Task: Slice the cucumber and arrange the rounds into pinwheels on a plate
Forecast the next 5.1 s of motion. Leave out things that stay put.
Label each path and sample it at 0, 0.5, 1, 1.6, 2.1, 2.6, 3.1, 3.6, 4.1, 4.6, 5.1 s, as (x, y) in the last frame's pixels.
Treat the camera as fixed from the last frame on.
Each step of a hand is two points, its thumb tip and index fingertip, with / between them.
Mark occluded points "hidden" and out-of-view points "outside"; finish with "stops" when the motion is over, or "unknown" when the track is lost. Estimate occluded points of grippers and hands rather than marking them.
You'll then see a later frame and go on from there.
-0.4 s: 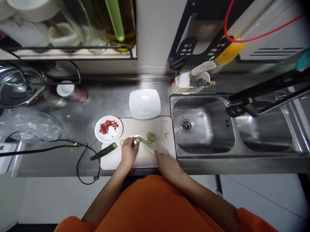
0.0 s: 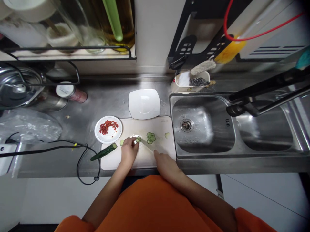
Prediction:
kitchen knife with black handle: (150, 148) (155, 152) (155, 152) (156, 153) (156, 152) (155, 153) (149, 149) (149, 149) (155, 154) stops
cucumber slice: hidden hidden hidden (150, 137) (146, 138) (138, 140) (138, 140) (138, 140) (139, 140) (124, 142) (123, 143)
left hand: (137, 142)/(137, 139) (130, 142)/(129, 142) (126, 142)/(126, 140) (151, 138)/(153, 137) (144, 139)/(144, 138) (135, 142)/(135, 139) (136, 143)/(136, 139) (136, 143)/(136, 139) (136, 141)/(136, 142) (122, 143)/(121, 143) (147, 140)/(146, 139)
right hand: (161, 159)/(155, 155) (171, 166)/(163, 160) (171, 166)/(163, 162) (169, 165)/(162, 162) (170, 165)/(163, 162) (169, 166)/(162, 161) (160, 158)/(155, 156) (158, 159)/(154, 156) (171, 167)/(163, 163) stops

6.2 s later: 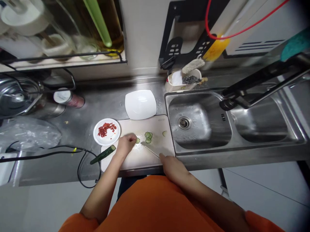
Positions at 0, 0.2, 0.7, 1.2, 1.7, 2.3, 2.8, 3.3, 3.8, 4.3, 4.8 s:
kitchen knife with black handle: (154, 151) (151, 149) (148, 149) (148, 149) (153, 152) (152, 151) (154, 151) (154, 152) (153, 152) (153, 152) (148, 147)
cucumber slice: (138, 140) (137, 141) (137, 141) (137, 140) (134, 141) (123, 143) (122, 144) (122, 144) (122, 144) hidden hidden
cucumber slice: hidden hidden hidden hidden hidden hidden hidden (146, 134) (147, 134) (137, 138) (137, 138)
left hand: (135, 140)/(136, 141) (134, 141)/(135, 138) (135, 144)/(135, 140) (135, 144)/(135, 141) (131, 142)/(131, 142) (121, 144)/(122, 143) (145, 136)/(147, 133) (144, 136)/(147, 132) (145, 136)/(147, 135) (134, 137)/(138, 136) (135, 141)/(136, 137)
right hand: (168, 164)/(161, 161) (164, 161)/(157, 157) (159, 159)/(154, 156) (159, 160)/(154, 157) (167, 165)/(160, 161) (167, 164)/(160, 161) (166, 162)/(160, 160) (166, 163)/(160, 161) (166, 163)/(160, 160) (167, 164)/(160, 161) (159, 159)/(154, 152)

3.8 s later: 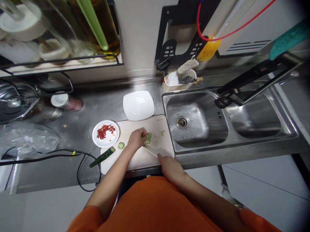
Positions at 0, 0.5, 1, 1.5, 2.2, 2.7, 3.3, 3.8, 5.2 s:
kitchen knife with black handle: (153, 152) (152, 152) (148, 147) (147, 147) (150, 149) (152, 150) (153, 151) (154, 152) (150, 148)
cucumber slice: (146, 135) (136, 138) (137, 138) (136, 138) (137, 138) (128, 142) (124, 144) (121, 146) hidden
cucumber slice: hidden hidden hidden hidden hidden hidden hidden (148, 141) (136, 139)
left hand: (144, 137)/(146, 136) (134, 138)/(137, 136) (134, 142)/(135, 138) (135, 142)/(135, 138) (134, 142)/(134, 139) (126, 143)/(126, 143) (123, 145)/(123, 143) (147, 141)/(145, 141) (134, 142)/(134, 137)
right hand: (166, 162)/(160, 160) (167, 163)/(160, 160) (159, 158)/(153, 152) (158, 158)/(153, 154) (161, 162)/(155, 157) (165, 163)/(159, 159) (167, 163)/(160, 160) (166, 163)/(161, 162) (163, 160)/(157, 156)

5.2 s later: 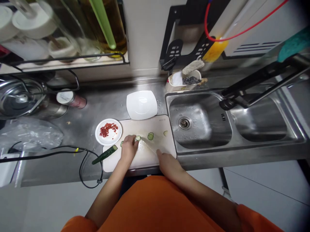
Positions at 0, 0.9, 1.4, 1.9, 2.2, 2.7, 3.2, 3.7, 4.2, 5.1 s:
cucumber slice: (138, 138) (138, 137) (139, 137) (124, 144) (125, 144) (123, 145) (123, 145) hidden hidden hidden
cucumber slice: hidden hidden hidden hidden hidden (150, 136) (149, 136) (139, 136) stops
left hand: (137, 141)/(137, 136) (136, 141)/(137, 137) (137, 139)/(138, 140) (121, 145)/(121, 145) (124, 143)/(125, 142) (148, 138)/(148, 138) (146, 137)/(147, 137) (137, 136)/(137, 134) (138, 138)/(137, 135) (138, 137)/(138, 137)
right hand: (165, 160)/(159, 156) (159, 156)/(154, 153) (168, 162)/(162, 160) (171, 164)/(164, 160) (171, 164)/(164, 160) (168, 163)/(163, 161) (168, 164)/(162, 159) (169, 163)/(162, 158) (159, 154)/(154, 149) (165, 159)/(159, 156)

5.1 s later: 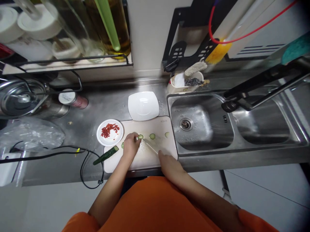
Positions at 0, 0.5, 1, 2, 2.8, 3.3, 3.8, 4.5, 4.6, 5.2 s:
kitchen knife with black handle: (154, 148) (156, 149) (155, 150) (157, 150) (154, 147) (153, 146) (156, 149) (157, 149) (157, 149) (173, 137)
cucumber slice: (140, 137) (125, 144) hidden hidden (124, 145) (124, 145) (124, 145) hidden hidden hidden
cucumber slice: (153, 136) (153, 136) (153, 136) (144, 136) (142, 138) (142, 138) (142, 138) (125, 145) stops
left hand: (139, 139)/(139, 138) (123, 145)/(123, 144) (139, 138)/(139, 136) (143, 136)/(143, 135) (140, 140)/(140, 136) (140, 140)/(141, 136) (140, 140)/(141, 138) (122, 146)/(123, 146) (122, 146)/(122, 146) (128, 136)/(128, 135)
right hand: (166, 161)/(160, 157) (169, 163)/(162, 159) (168, 163)/(162, 159) (170, 163)/(164, 160) (164, 157)/(159, 154) (163, 156)/(158, 154) (168, 162)/(161, 158) (171, 164)/(164, 159) (171, 163)/(164, 159) (175, 157)/(172, 143)

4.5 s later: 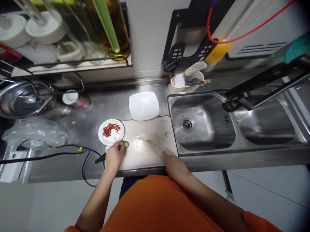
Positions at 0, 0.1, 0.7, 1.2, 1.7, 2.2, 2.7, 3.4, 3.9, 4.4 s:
kitchen knife with black handle: (157, 149) (158, 149) (173, 137) (168, 135) stops
white squarish plate: (144, 106) (144, 106) (144, 106) (144, 106) (144, 106) (144, 112) (146, 133) stops
left hand: (123, 145)/(123, 145) (123, 145)/(123, 145) (129, 136)/(128, 135) (135, 118)/(131, 116) (134, 117)/(133, 116) (133, 123)/(131, 122) (133, 146)/(132, 145) (128, 149)/(127, 146) (124, 147)/(124, 144) (123, 147)/(124, 147)
right hand: (171, 163)/(164, 159) (171, 163)/(164, 159) (175, 156)/(172, 143) (169, 150)/(167, 139) (163, 127)/(165, 119) (160, 120)/(160, 117) (162, 144)/(162, 138) (162, 147)/(163, 136) (160, 148)/(159, 140) (159, 148)/(157, 142)

